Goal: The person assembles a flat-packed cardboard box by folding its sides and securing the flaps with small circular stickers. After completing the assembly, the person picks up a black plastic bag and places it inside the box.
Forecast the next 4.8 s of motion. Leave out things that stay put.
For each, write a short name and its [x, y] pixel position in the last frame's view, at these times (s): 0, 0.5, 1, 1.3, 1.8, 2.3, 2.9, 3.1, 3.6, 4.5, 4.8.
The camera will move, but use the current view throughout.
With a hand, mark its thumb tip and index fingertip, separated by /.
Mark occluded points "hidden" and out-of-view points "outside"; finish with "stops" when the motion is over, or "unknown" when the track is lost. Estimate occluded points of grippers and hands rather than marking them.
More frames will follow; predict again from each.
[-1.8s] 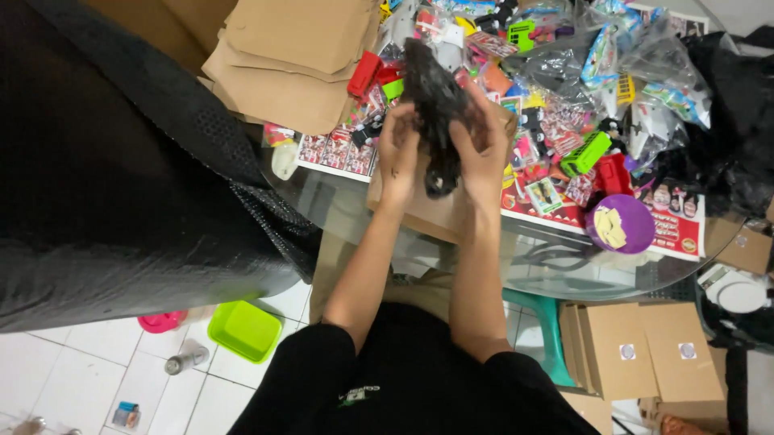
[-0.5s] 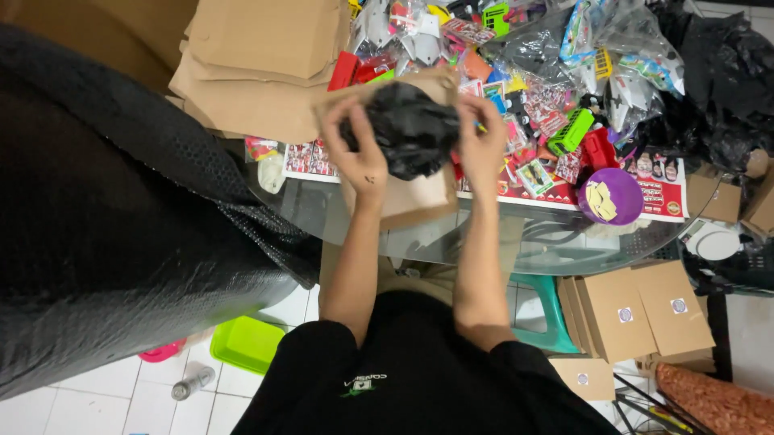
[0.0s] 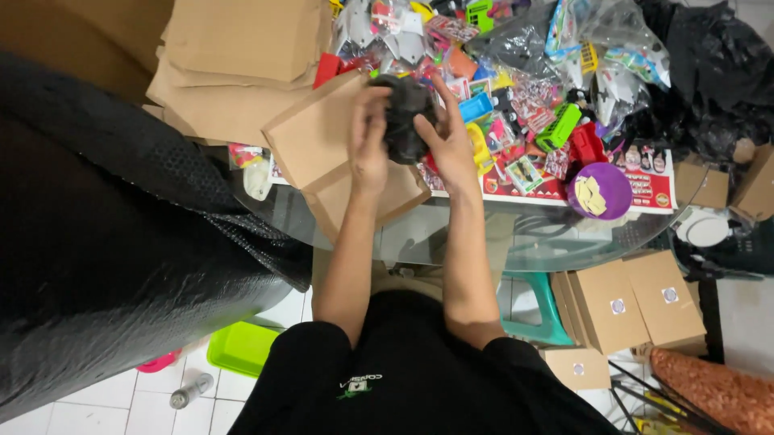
black plastic bag: [406, 117] [449, 119] [463, 121] [460, 139] [435, 150] [476, 156] [458, 128] [393, 77] [346, 72] [370, 78] [461, 109]
green and blue card pack: hidden hidden hidden hidden hidden hidden hidden [499, 131] [502, 129] [523, 120] [559, 112]
left hand: [380, 113]/[388, 94] [405, 105]/[410, 107] [367, 98]/[361, 80] [467, 165]/[458, 120] [372, 130]/[387, 136] [456, 157]/[455, 157] [408, 124]/[412, 92] [360, 102]/[335, 73] [335, 103]/[295, 88] [354, 116]/[311, 86] [431, 129]/[413, 74]
right hand: [416, 116]/[432, 75] [477, 114]/[505, 80] [510, 124]/[529, 92] [472, 126]/[485, 104] [465, 150]/[475, 107] [512, 149]/[518, 147] [533, 140]/[553, 110] [556, 124]/[567, 108] [498, 128]/[498, 107] [538, 119]/[543, 113] [581, 117]/[588, 106]

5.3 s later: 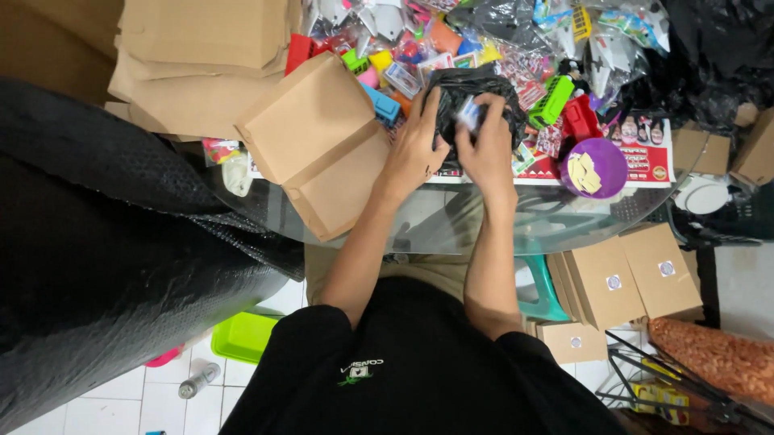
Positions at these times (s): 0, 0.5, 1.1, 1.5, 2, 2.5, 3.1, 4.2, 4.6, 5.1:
black plastic bag: [474, 103] [467, 106] [456, 105] [456, 141] [451, 136] [457, 110] [461, 134] [445, 131] [462, 117] [472, 118]
green and blue card pack: [469, 115] [467, 114] [449, 115] [448, 121] [446, 129] hidden hidden hidden hidden hidden
bluish card pack: [403, 79] [403, 79] [403, 79] [403, 79] [422, 31] [445, 118] [440, 134] hidden hidden [465, 126]
white-bordered orange card pack: [437, 64] [437, 64] [437, 64] [437, 64] [437, 64] [437, 64] [437, 64] [464, 108] [487, 106] [518, 101]
left hand: [439, 139]/[440, 87] [430, 131]/[429, 89] [418, 125]/[427, 101] [437, 142]/[437, 140] [433, 138]/[430, 117] [416, 111]/[423, 92] [419, 134]/[439, 128] [423, 105]/[458, 68] [471, 122]/[474, 117] [468, 133]/[462, 118]
right hand: [458, 125]/[476, 104] [458, 121]/[476, 104] [441, 125]/[453, 115] [400, 61]/[400, 51] [425, 34]/[421, 32] [448, 126]/[454, 129] [532, 96]/[518, 93] [474, 107]/[476, 102] [498, 110]/[501, 111] [529, 102]/[531, 101]

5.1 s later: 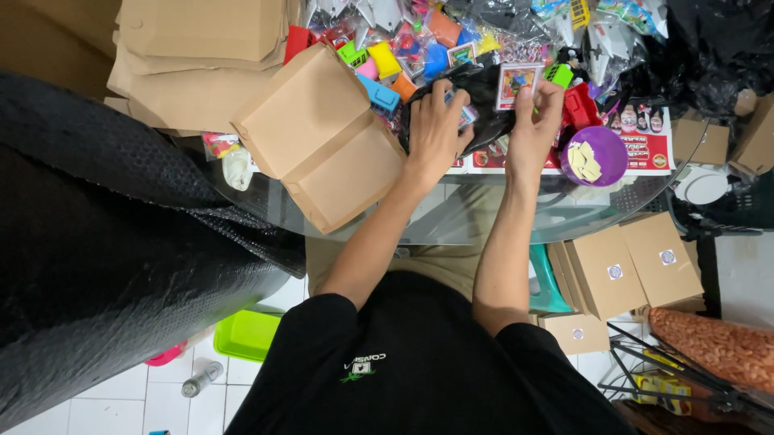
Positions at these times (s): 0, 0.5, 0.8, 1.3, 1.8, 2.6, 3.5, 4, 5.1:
black plastic bag: [472, 106] [467, 112] [451, 115] [455, 113] [467, 103] [486, 86] [481, 59] [503, 53] [501, 72]
bluish card pack: [464, 115] [447, 122] [444, 118] hidden hidden hidden hidden hidden hidden
white-bordered orange card pack: [518, 86] [506, 88] [469, 107] [464, 113] hidden hidden hidden hidden hidden
left hand: [468, 122]/[462, 107] [449, 137]/[454, 95] [451, 137]/[442, 93] [465, 135]/[464, 91] [470, 122]/[465, 106] [445, 82]/[430, 28] unknown
right hand: [529, 88]/[530, 87] [516, 89]/[520, 90] [470, 104]/[475, 107] [487, 99]/[496, 89] [519, 91]/[512, 76] [585, 38]/[579, 46] [510, 77]/[524, 62] [530, 76]/[553, 64] [540, 71]/[539, 55]

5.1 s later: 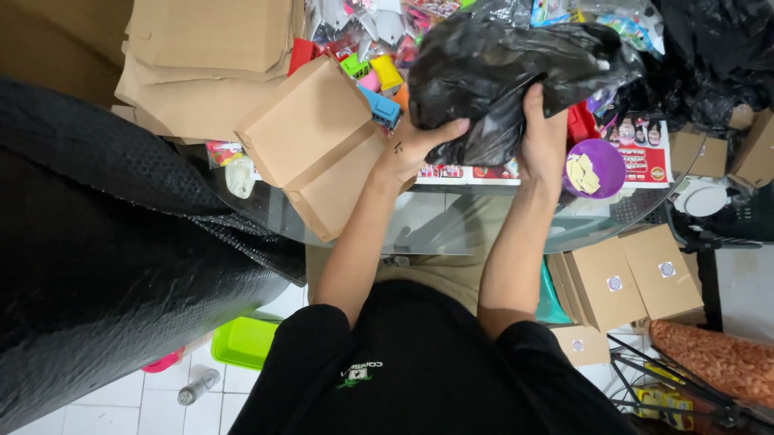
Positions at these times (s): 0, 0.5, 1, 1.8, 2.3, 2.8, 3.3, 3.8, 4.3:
black plastic bag: [502, 82] [489, 111] [466, 69] [433, 71] [471, 70] [525, 61] [493, 68] [486, 69] [445, 69]
left hand: [467, 124]/[461, 89] [494, 165]/[485, 107] [457, 104]/[437, 69] [405, 82]/[402, 65] [400, 35]/[433, 26] [426, 66]/[415, 43] [460, 97]/[437, 71] [473, 114]/[450, 77] [461, 107]/[448, 82]
right hand: [540, 81]/[540, 65] [549, 78]/[524, 62] [514, 104]/[531, 84] [454, 126]/[456, 92] [464, 126]/[468, 97] [504, 104]/[521, 94] [488, 104]/[504, 94] [503, 109]/[532, 95] [520, 100]/[531, 94]

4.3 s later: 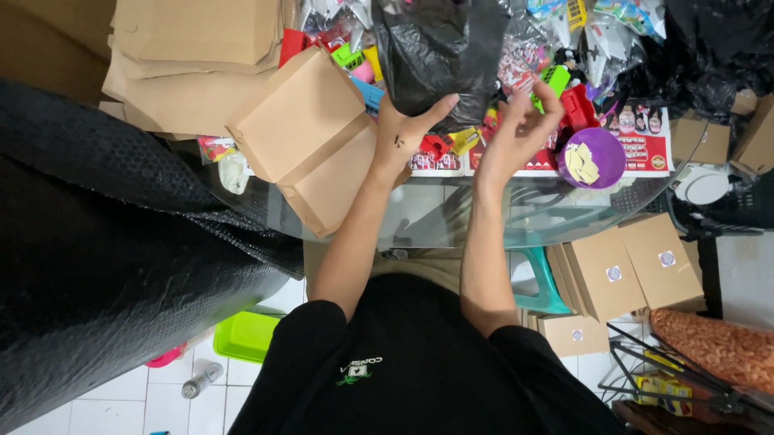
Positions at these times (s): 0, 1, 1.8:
black plastic bag: [438, 60] [461, 72] [443, 66]
left hand: [454, 99]/[441, 74] [463, 70]/[472, 58] outside
right hand: [514, 92]/[526, 85] [466, 130]/[492, 81] [480, 105]/[500, 90]

